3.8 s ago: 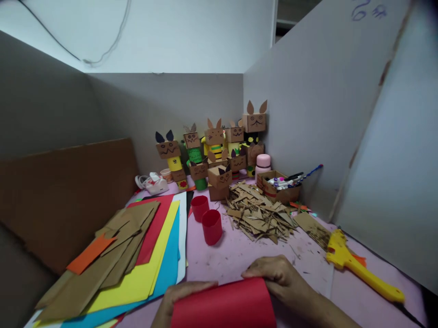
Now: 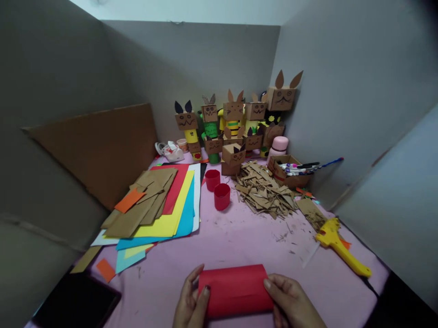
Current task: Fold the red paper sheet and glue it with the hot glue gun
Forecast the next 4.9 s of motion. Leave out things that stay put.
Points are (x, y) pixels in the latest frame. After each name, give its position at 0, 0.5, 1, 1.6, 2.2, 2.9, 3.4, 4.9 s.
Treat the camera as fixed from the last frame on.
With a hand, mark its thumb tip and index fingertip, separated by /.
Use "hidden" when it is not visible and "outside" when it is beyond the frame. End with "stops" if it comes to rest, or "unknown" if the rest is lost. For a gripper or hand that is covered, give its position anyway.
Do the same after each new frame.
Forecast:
left hand: (208, 282)/(201, 264) (206, 287)/(201, 269) (204, 288)/(202, 263) (243, 316)/(243, 274) (242, 314)/(242, 273) (217, 318)/(220, 275) (212, 305)/(218, 280) (222, 297)/(241, 275)
right hand: (261, 277)/(262, 297) (259, 280)/(264, 304) (259, 279)/(262, 301) (258, 278)/(260, 298) (239, 311)/(237, 268) (255, 306)/(254, 267) (258, 302)/(253, 276) (269, 299)/(267, 278)

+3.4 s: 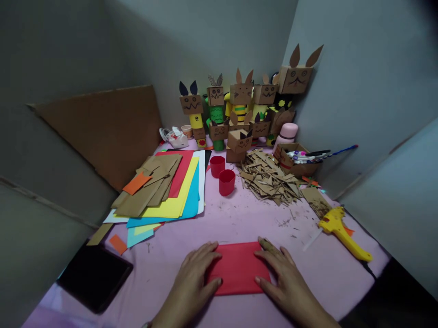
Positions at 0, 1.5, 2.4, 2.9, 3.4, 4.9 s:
left hand: (215, 277)/(221, 257) (224, 271)/(243, 254) (242, 282)/(251, 257) (241, 279)/(250, 256) (237, 274)/(250, 256) (246, 258)/(248, 245)
right hand: (257, 277)/(254, 255) (269, 274)/(268, 257) (272, 267)/(265, 273) (271, 276)/(265, 255) (269, 283)/(264, 260) (266, 281)/(259, 255)

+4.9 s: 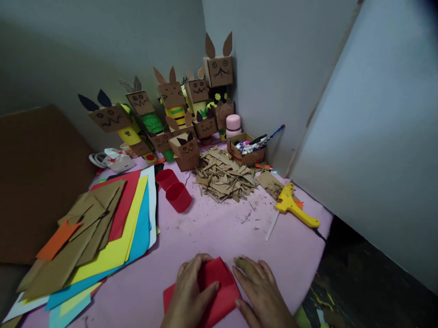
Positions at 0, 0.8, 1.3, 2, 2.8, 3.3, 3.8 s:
folded red paper sheet: (207, 293) (207, 294) (206, 295) (206, 294) (205, 294) (207, 296) (218, 310)
left hand: (213, 283)/(214, 265) (217, 280)/(221, 258) (217, 282)/(222, 260) (229, 305)/(221, 258) (220, 288)/(225, 264) (215, 282)/(215, 276) (221, 299)/(224, 285)
right hand: (238, 299)/(229, 270) (236, 298)/(227, 268) (235, 297)/(230, 275) (237, 298)/(227, 277) (236, 285)/(228, 282) (236, 289)/(229, 278) (231, 295)/(231, 304)

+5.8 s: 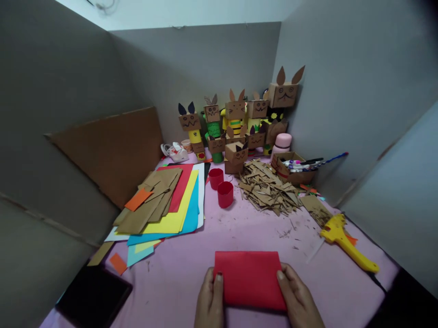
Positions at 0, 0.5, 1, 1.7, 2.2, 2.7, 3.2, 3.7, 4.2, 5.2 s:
folded red paper sheet: (249, 279) (237, 272) (240, 274) (241, 276) (241, 274) (242, 276) (245, 275) (240, 273) (239, 275) (237, 277)
right hand: (274, 269)/(266, 265) (265, 271)/(264, 251) (262, 267)/(256, 277) (273, 290)/(268, 281) (268, 288)/(261, 267) (268, 290)/(264, 265) (268, 288)/(262, 263) (269, 290)/(262, 266) (272, 288)/(263, 268) (270, 290)/(259, 271)

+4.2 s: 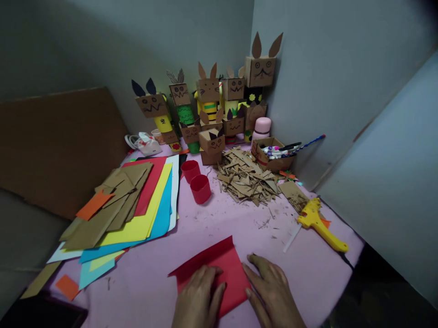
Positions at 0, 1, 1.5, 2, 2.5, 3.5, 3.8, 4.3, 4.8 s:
folded red paper sheet: (215, 279) (213, 281) (213, 292) (214, 291) (214, 295) (213, 291) (211, 293) (209, 285) (210, 284)
left hand: (220, 283)/(222, 275) (220, 286)/(222, 275) (182, 311)/(185, 297) (184, 321)/(184, 308) outside (187, 327)/outside (186, 327)/outside (225, 320)/(232, 294) (224, 311)/(233, 292)
right hand: (250, 287)/(241, 267) (248, 288)/(237, 270) (249, 291)/(240, 270) (249, 293)/(242, 272) (250, 294)/(243, 272) (248, 293)/(241, 272) (248, 291)/(239, 271) (248, 288)/(238, 271) (247, 277)/(239, 274)

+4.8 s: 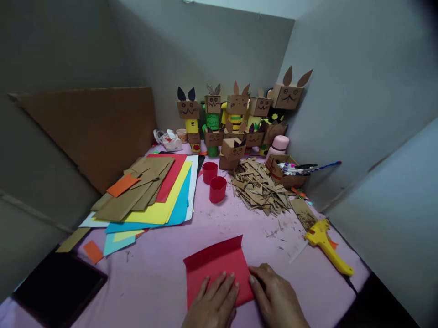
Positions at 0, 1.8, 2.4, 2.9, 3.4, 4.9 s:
folded red paper sheet: (218, 274) (226, 282) (227, 282) (227, 282) (227, 280) (226, 277)
left hand: (229, 301)/(239, 286) (209, 300)/(206, 272) (200, 294)/(195, 310) (194, 300)/(198, 286) (195, 308)/(204, 304) (217, 314)/(227, 298)

